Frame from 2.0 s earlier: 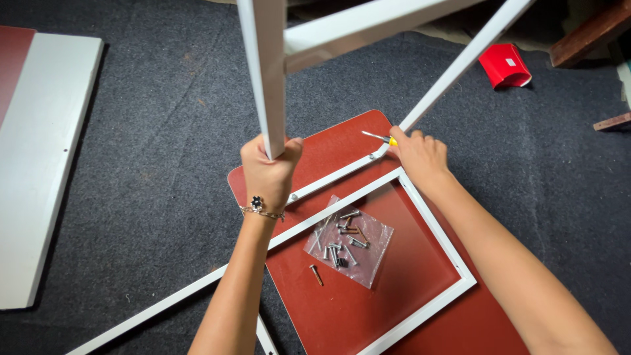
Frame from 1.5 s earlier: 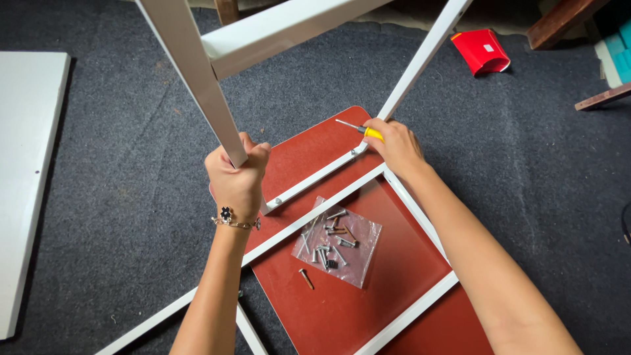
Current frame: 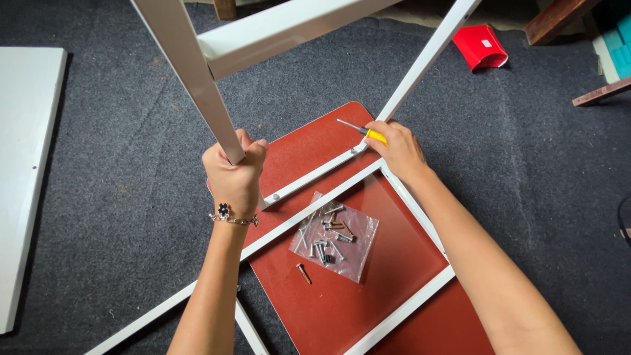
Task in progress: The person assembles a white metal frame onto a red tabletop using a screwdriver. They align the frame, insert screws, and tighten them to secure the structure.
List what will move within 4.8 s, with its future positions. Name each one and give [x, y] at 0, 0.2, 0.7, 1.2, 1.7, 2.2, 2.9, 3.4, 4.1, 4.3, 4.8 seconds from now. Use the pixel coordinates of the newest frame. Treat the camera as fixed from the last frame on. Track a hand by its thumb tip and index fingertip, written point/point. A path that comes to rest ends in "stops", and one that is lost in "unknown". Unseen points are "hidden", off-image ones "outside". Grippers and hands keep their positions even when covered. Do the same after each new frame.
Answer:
yellow-handled screwdriver: [365, 131] [365, 131] [367, 146] [364, 142] hidden hidden hidden hidden hidden hidden hidden
white metal leg frame with crossbar: [296, 25] [292, 26] [318, 27] [324, 24] [361, 22] [368, 23] [372, 22] [368, 15] [376, 14] stops
left hand: [260, 145]/[243, 169] [261, 145]/[243, 170] [265, 146]/[249, 169] [266, 146]/[250, 168] [267, 149]/[258, 169] [267, 149]/[260, 169] [268, 148]/[260, 167] stops
right hand: [368, 141]/[369, 127] [366, 141]/[368, 128] [380, 145]/[378, 144] [369, 144]/[369, 148] [365, 138]/[365, 134] [358, 132]/[359, 131] [364, 142]/[369, 145] [363, 137]/[366, 139] [360, 135]/[356, 128] [364, 135]/[361, 130] [364, 156]/[363, 132]

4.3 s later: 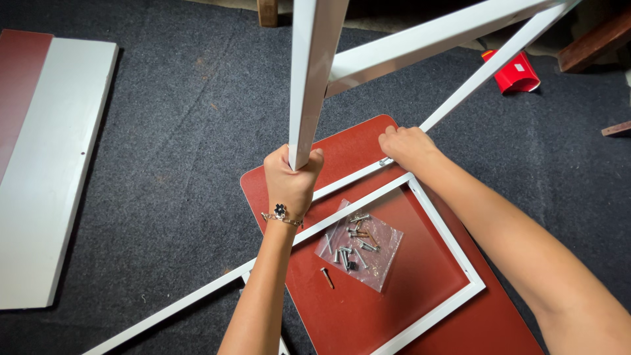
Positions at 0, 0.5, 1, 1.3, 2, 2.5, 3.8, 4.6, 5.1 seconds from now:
right hand: [396, 148]/[394, 142] [395, 169]/[396, 144] [390, 169]/[396, 146] [394, 145]/[395, 144] [399, 149]/[403, 152] [390, 150]/[393, 152] [395, 150]/[397, 150] [380, 157]/[382, 158] [397, 153]/[401, 154]

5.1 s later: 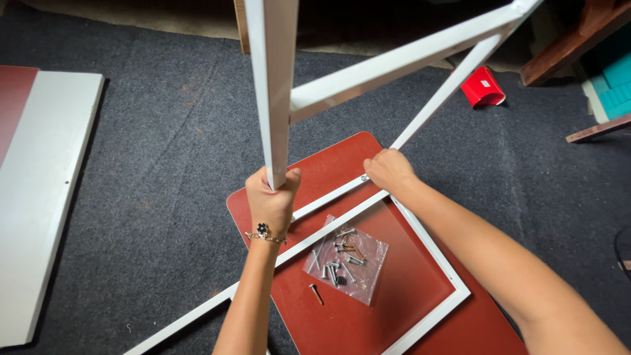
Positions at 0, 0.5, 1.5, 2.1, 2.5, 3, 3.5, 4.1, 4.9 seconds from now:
white metal leg frame with crossbar: [404, 59] [396, 61] [404, 87] [405, 80] [409, 77] [410, 77] [419, 78] stops
left hand: [295, 171]/[288, 186] [303, 166]/[291, 179] [314, 171]/[295, 197] [304, 171]/[295, 195] stops
right hand: [378, 168]/[382, 168] [378, 171]/[378, 168] [373, 177]/[374, 176] [384, 184]/[386, 172] [377, 175]/[380, 178] stops

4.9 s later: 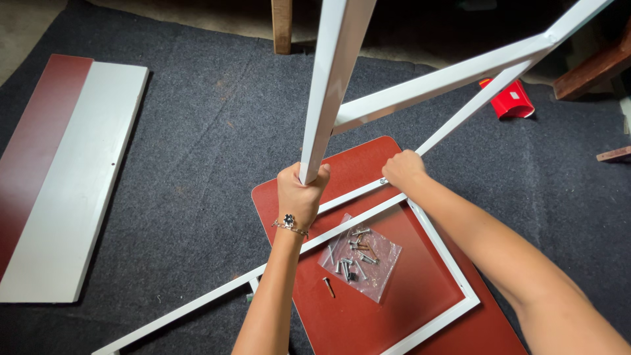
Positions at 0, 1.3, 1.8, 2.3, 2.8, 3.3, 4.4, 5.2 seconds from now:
right hand: [398, 175]/[401, 178] [393, 171]/[398, 172] [387, 169]/[387, 163] [396, 175]/[404, 177] [397, 184]/[396, 168] [395, 170]/[401, 169] [402, 172]/[404, 170] [401, 186]/[404, 183]

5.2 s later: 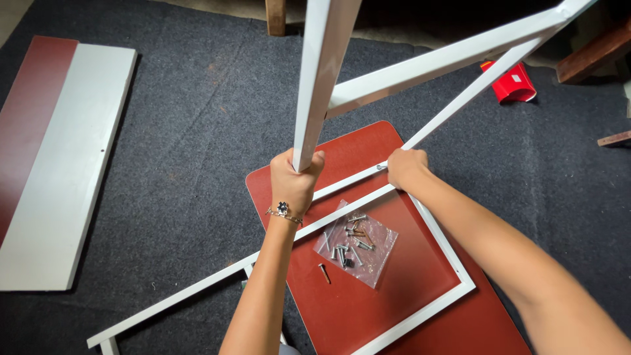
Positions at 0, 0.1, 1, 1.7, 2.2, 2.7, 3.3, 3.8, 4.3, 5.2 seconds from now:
white metal leg frame with crossbar: [444, 59] [444, 60] [451, 59] [449, 57] [449, 57] [448, 60] [465, 52] stops
left hand: [321, 154]/[313, 173] [321, 154]/[311, 173] [324, 156]/[320, 171] [321, 150]/[318, 160] [322, 152]/[322, 156] [325, 154]/[324, 158] [327, 154]/[327, 157] [326, 152]/[325, 157] [327, 151]/[322, 166] [326, 154]/[323, 164]
right hand: [399, 174]/[401, 172] [405, 167]/[406, 166] [397, 166]/[399, 169] [330, 200]/[331, 202] [308, 198]/[302, 193] [313, 187]/[313, 184] [312, 189]/[304, 185] [315, 177]/[307, 173] [304, 189]/[301, 188] [308, 190]/[303, 190]

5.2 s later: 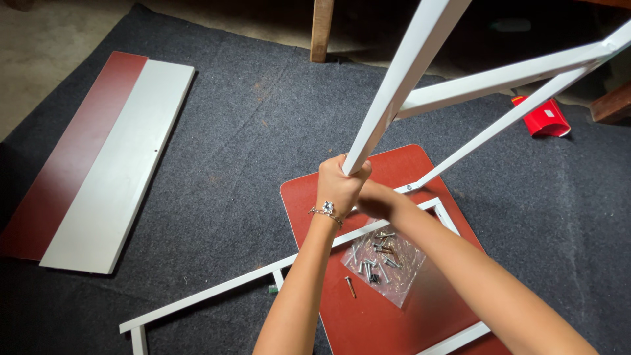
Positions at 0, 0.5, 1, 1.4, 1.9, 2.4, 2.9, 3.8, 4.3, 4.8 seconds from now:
right hand: [342, 200]/[337, 200] [344, 200]/[334, 197] [337, 197]/[331, 197] [334, 190]/[335, 189] [336, 190]/[332, 186] [349, 199]/[346, 195] [336, 198]/[337, 187] [337, 200]/[333, 199] [331, 192]/[333, 189] [349, 198]/[341, 195]

